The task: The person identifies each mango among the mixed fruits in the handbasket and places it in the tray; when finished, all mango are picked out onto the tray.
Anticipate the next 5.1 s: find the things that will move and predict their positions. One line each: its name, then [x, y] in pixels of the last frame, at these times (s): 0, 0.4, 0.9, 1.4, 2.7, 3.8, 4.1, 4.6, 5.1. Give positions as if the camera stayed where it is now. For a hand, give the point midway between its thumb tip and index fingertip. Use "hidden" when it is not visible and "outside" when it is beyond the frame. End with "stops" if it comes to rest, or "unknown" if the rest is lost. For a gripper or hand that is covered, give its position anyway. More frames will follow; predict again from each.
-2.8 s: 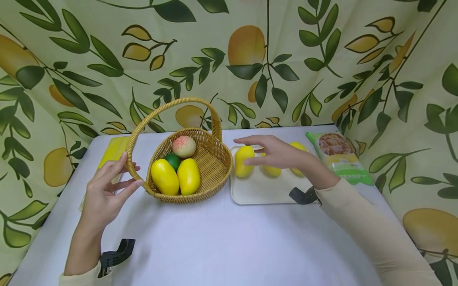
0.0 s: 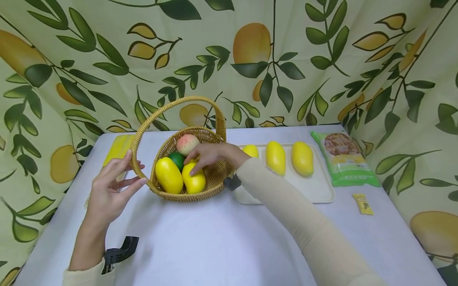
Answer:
yellow mango: [194, 177] [196, 177] [196, 177] [195, 175] [215, 159] [267, 162] [271, 174] [269, 184] [266, 186]
right hand: [187, 171] [187, 174] [188, 175] [187, 170] [211, 151] [268, 155] [272, 166] [268, 176] [265, 179]

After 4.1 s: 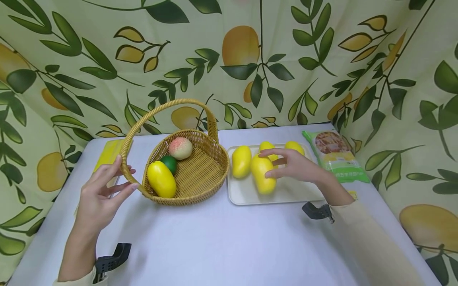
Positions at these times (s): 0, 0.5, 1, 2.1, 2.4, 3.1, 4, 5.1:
yellow mango: [263, 174] [262, 184] [259, 186] [258, 185] [258, 185] [261, 175] stops
right hand: [264, 166] [260, 177] [258, 179] [257, 178] [258, 179] [265, 168] [230, 164] [179, 172]

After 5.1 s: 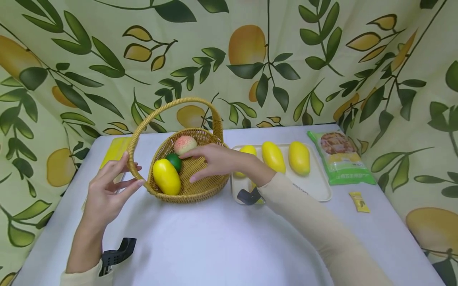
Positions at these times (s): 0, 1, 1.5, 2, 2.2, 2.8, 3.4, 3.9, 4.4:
yellow mango: [166, 177] [166, 177] [168, 178] [169, 178] [168, 178] [169, 177] [173, 174] [178, 169] [190, 160]
right hand: [184, 170] [159, 166] [160, 173] [161, 177] [160, 177] [161, 175] [164, 173] [172, 168] [187, 157]

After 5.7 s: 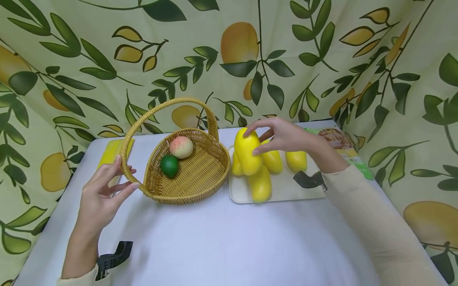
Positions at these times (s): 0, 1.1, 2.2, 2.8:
yellow mango: [248, 151] [291, 177] stops
right hand: [252, 146] [296, 171] stops

